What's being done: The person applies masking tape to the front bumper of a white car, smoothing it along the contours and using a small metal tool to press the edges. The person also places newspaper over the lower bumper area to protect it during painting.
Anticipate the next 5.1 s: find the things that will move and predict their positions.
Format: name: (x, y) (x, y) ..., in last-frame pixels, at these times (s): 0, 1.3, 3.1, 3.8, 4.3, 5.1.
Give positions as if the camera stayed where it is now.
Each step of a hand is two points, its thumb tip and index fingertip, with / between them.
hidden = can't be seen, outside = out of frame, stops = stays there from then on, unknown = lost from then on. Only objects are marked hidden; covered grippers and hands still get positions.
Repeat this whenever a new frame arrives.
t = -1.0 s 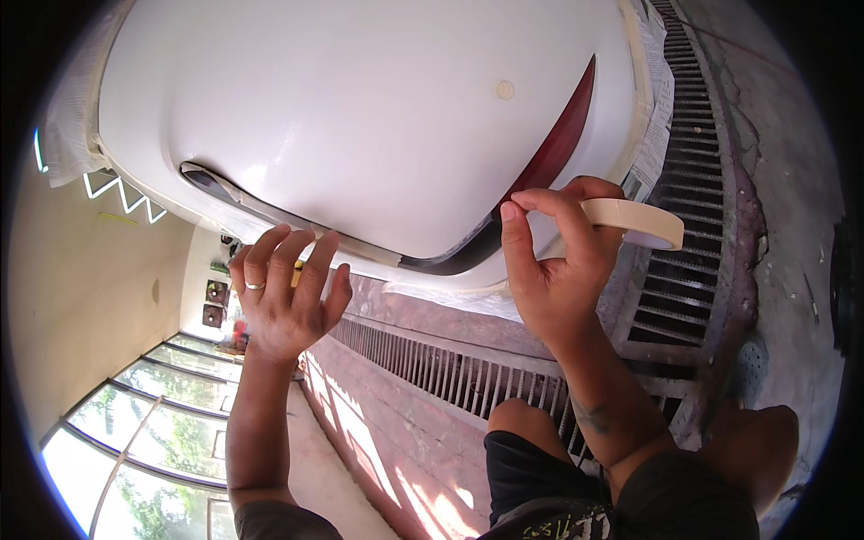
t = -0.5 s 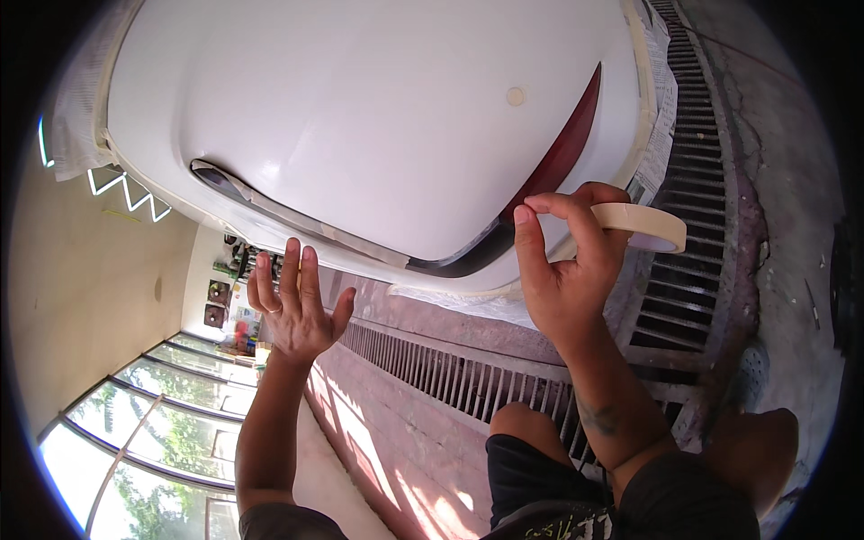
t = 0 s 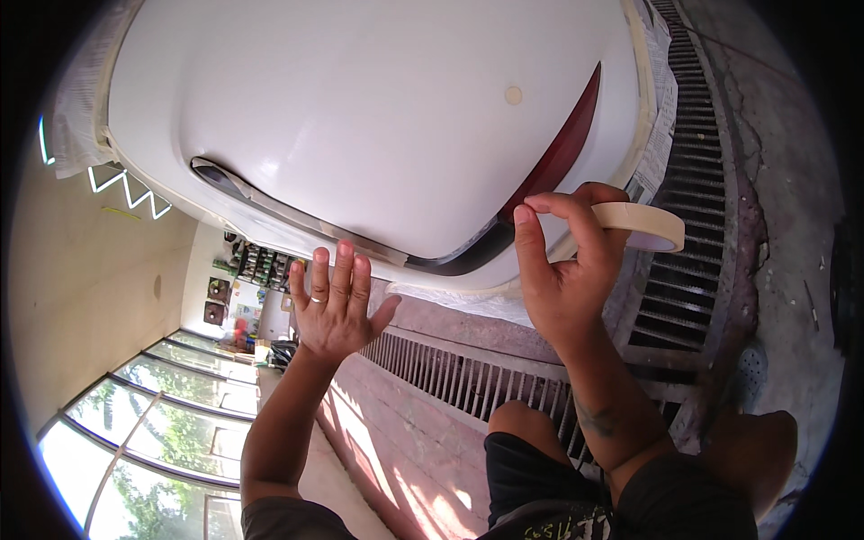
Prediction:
roll of beige masking tape: (637, 227) (624, 222) (417, 340) (416, 339) (417, 345) (680, 189)
left hand: (394, 298)/(360, 253) (356, 266)/(339, 230) (429, 377)/(393, 343) (408, 375)/(378, 350) (389, 363)/(380, 351) (391, 354)/(374, 357)
right hand: (520, 210)/(531, 205) (507, 211)/(519, 211) (435, 382)/(404, 297) (430, 389)/(375, 332) (433, 385)/(377, 348) (718, 185)/(737, 174)

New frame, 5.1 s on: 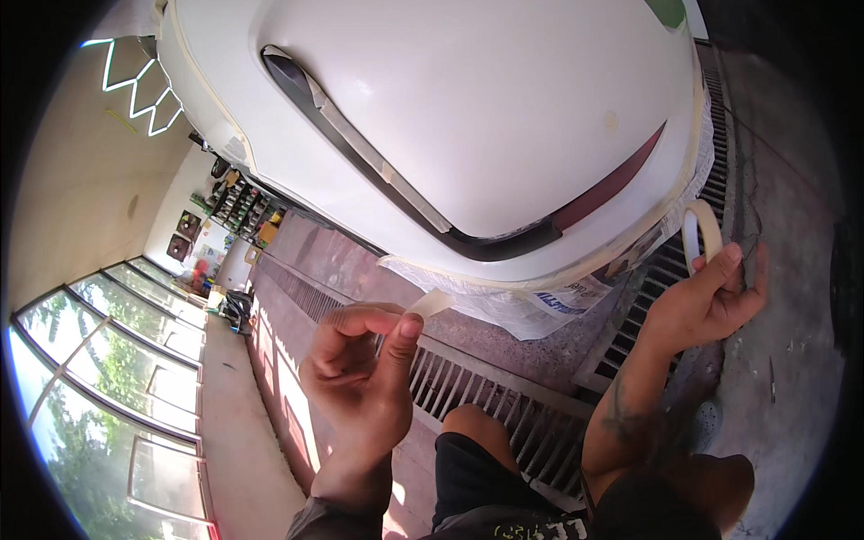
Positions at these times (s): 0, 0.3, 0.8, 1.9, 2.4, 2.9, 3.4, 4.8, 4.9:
roll of beige masking tape: (703, 243) (689, 275) (700, 274) (701, 274) (643, 263) (587, 277) (578, 274) (571, 265) (570, 265)
short strip of masking tape: (429, 305) (438, 303) (447, 301) hidden (466, 297) (456, 266) (452, 244) (459, 230) (456, 231)
left hand: (425, 323)/(405, 323) (443, 313)/(433, 268) (480, 301)/(482, 236) (553, 294)/(513, 226) (456, 310)/(429, 258) (427, 272)/(393, 204) (416, 243)/(433, 232) (426, 228)/(445, 220) (424, 231)/(444, 222)
right hand: (736, 249)/(750, 245) (634, 228)/(645, 212) (648, 228)/(661, 213) (653, 229)/(667, 213) (549, 275)/(557, 254) (488, 280)/(485, 269) (472, 258)/(479, 252) (474, 247)/(483, 246) (474, 248)/(482, 247)

